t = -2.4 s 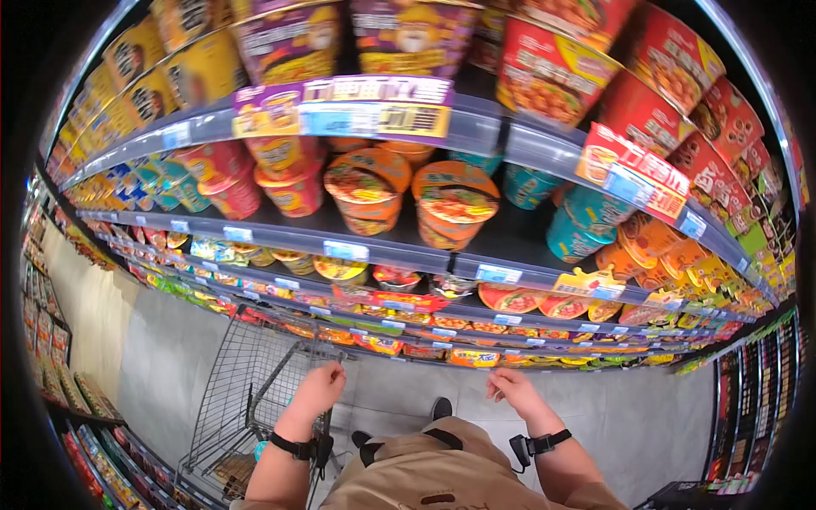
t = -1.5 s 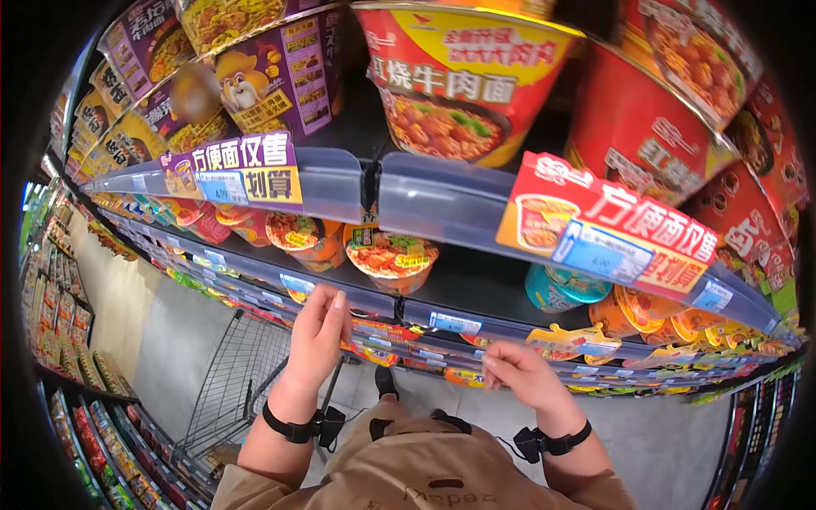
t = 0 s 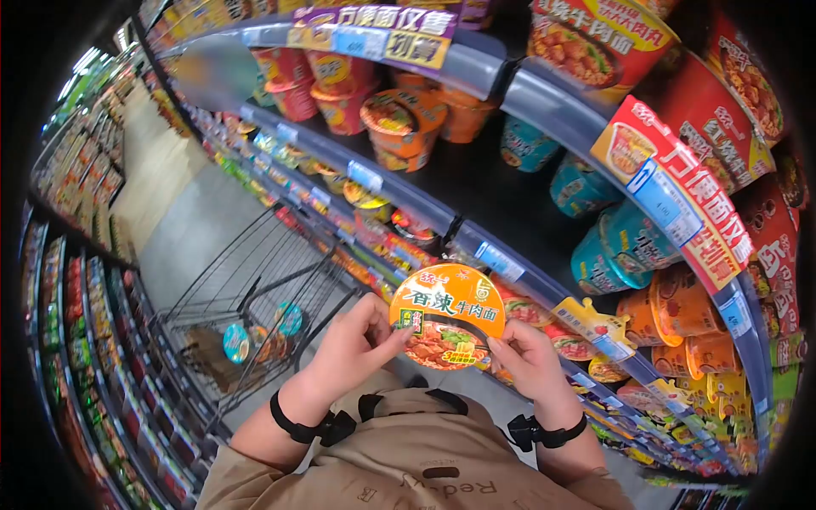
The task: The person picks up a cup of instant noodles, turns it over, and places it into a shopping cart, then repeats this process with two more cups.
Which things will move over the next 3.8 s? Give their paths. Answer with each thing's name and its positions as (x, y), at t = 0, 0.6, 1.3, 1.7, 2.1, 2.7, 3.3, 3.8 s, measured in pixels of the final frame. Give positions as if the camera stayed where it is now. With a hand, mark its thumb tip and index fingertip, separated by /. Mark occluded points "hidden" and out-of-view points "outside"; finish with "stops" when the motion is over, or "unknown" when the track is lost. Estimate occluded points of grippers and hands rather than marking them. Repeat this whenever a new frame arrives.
orange instant noodle cup: (447, 316) (329, 378) (207, 420) (202, 389) (221, 315) (281, 311) (270, 313) (272, 314)
left hand: (406, 336)/(388, 329) (292, 390)/(281, 401) (188, 437)/(191, 441) (181, 405)/(184, 412) (199, 331)/(200, 339) (273, 320)/(277, 327) (254, 319)/(264, 321) (202, 338)/(209, 331)
right hand: (490, 344)/(496, 354) (362, 386)/(373, 391) (210, 420)/(219, 422) (203, 387)/(214, 391) (224, 307)/(233, 310) (278, 297)/(288, 295) (283, 293)/(284, 294) (289, 296)/(288, 296)

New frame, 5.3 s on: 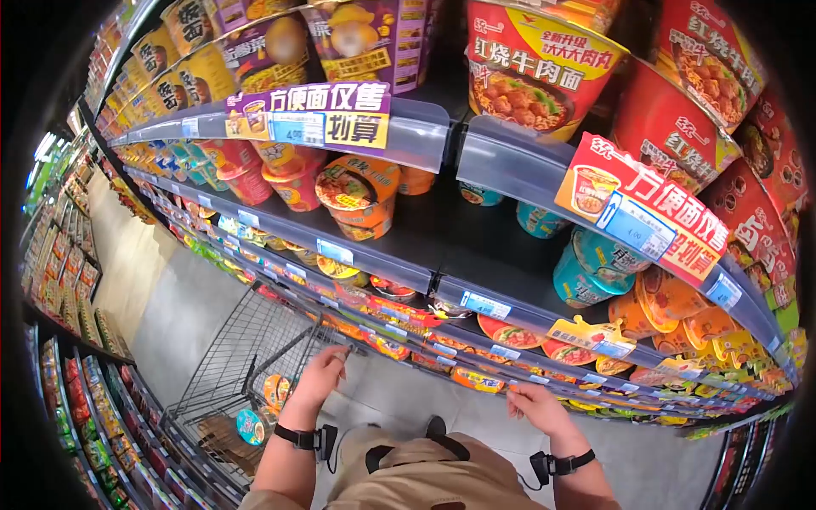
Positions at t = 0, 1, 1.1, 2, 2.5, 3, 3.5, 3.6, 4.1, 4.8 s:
orange instant noodle cup: (357, 195) hidden hidden (390, 336) (311, 408) (256, 450) (264, 398) (264, 395) stops
left hand: (341, 364)/(348, 355) (322, 212)/(335, 199) (323, 207)/(335, 195) (351, 350)/(336, 363) (274, 419)/(273, 431) (234, 461)/(234, 467) (247, 413)/(246, 415) (250, 407)/(249, 410) (245, 410)/(246, 412) (236, 435)/(235, 437)
right hand: (511, 398)/(509, 406) (417, 225)/(412, 236) (418, 224)/(413, 235) (430, 350)/(437, 358) (335, 412)/(346, 415) (257, 443)/(267, 444) (260, 386)/(269, 384) (261, 382)/(269, 380) (261, 376)/(270, 372) (250, 427)/(263, 428)

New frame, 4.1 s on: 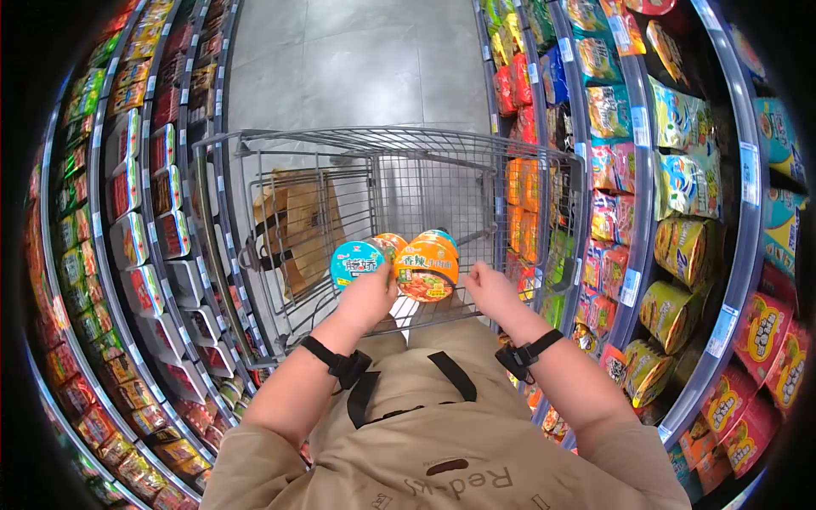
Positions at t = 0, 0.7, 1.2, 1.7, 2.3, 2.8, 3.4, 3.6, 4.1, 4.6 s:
teal instant noodle cup: (358, 266) (362, 277) (374, 370) outside outside outside outside stops
left hand: (392, 284)/(384, 272) (338, 287)/(327, 275) (336, 414)/(335, 361) outside/(519, 509) outside outside outside/(641, 509) outside outside outside
right hand: (464, 279)/(473, 279) (367, 290)/(380, 302) (412, 384)/(405, 405) outside outside outside outside outside outside outside

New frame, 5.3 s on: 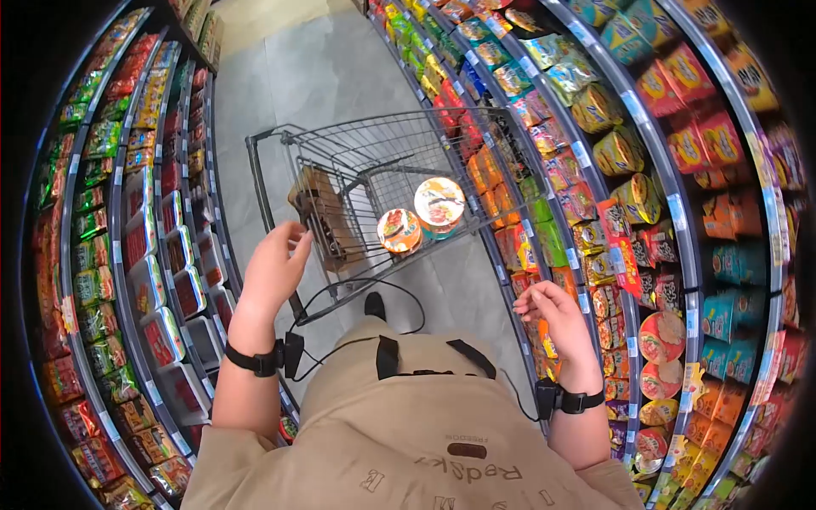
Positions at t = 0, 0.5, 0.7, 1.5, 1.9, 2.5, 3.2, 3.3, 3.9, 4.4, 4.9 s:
orange instant noodle cup: (439, 201) (439, 201) (438, 203) (455, 169) (412, 267) (474, 348) (594, 413) (605, 418) (685, 353) (720, 270) (720, 268)
left hand: (310, 238)/(303, 235) (379, 212)/(370, 215) (406, 203)/(396, 211) (462, 193)/(430, 136) (422, 292)/(385, 226) (485, 392)/(463, 305) (597, 442)/(617, 388) (609, 444)/(634, 394) (671, 385)/(692, 337) (719, 282)/(733, 243) (717, 277)/(718, 264)
right hand: (535, 291)/(525, 299) (493, 212)/(492, 221) (463, 199)/(468, 208) (487, 152)/(498, 167) (477, 259)/(464, 263) (528, 386)/(522, 354) (607, 439)/(608, 425) (615, 443)/(615, 430) (680, 421)/(695, 389) (725, 327)/(735, 302) (718, 325)/(723, 303)

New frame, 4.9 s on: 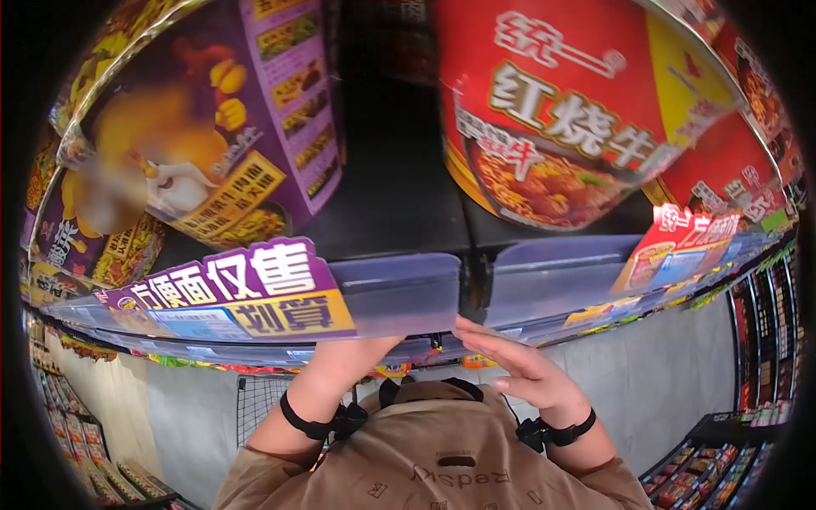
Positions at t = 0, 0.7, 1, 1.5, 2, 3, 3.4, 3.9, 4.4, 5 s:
orange instant noodle cup: (320, 467) (320, 467) (320, 467) (320, 467) (320, 467) (320, 467) (321, 468) (275, 503) outside outside
orange instant noodle cup: (407, 296) (410, 273) stops
left hand: (417, 323)/(397, 303) (410, 428)/(387, 408) outside/(418, 500) outside outside (320, 493)/(322, 490) (326, 478)/(329, 479) outside outside outside
right hand: (490, 386)/(465, 335) (594, 419)/(572, 407) (567, 454)/(552, 450) (511, 486)/(502, 485) outside (305, 457)/(306, 447) (313, 463)/(314, 452) (266, 489)/(273, 484) outside outside

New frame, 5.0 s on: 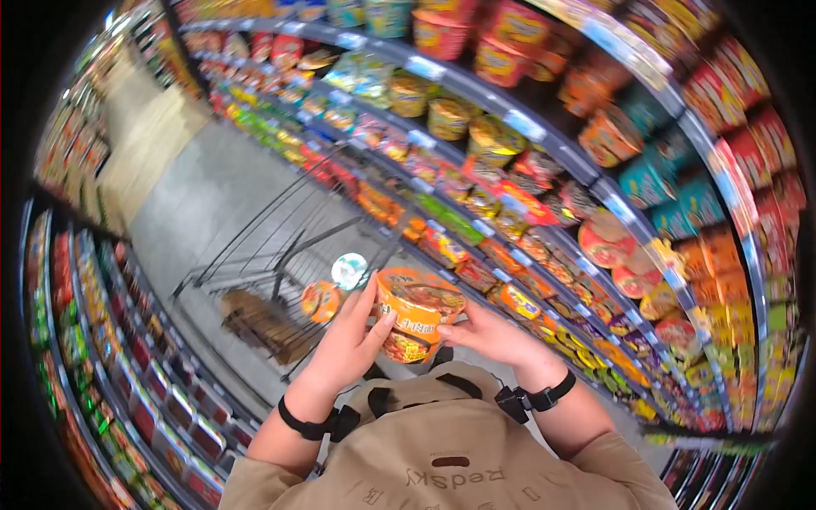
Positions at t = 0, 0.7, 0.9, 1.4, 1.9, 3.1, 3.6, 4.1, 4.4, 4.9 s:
orange instant noodle cup: (416, 314) (602, 251) (591, 224) (571, 117) hidden (562, 98) (562, 98) (562, 98) (562, 98) hidden
left hand: (394, 321)/(378, 278) (599, 273)/(577, 221) (589, 235)/(559, 193) (559, 140)/(553, 95) (546, 102)/(544, 92) (460, 253)/(454, 233) (329, 323)/(319, 312) (239, 394)/(232, 385) (255, 376)/(253, 365) (286, 313)/(287, 311)
right hand: (441, 330)/(437, 297) (652, 287)/(628, 255) (633, 267)/(617, 233) (607, 176)/(600, 140) (586, 145)/(586, 121) (604, 275)/(592, 267) (539, 296)/(525, 295) (355, 317)/(346, 318) (314, 299)/(307, 302) (324, 282)/(330, 285)

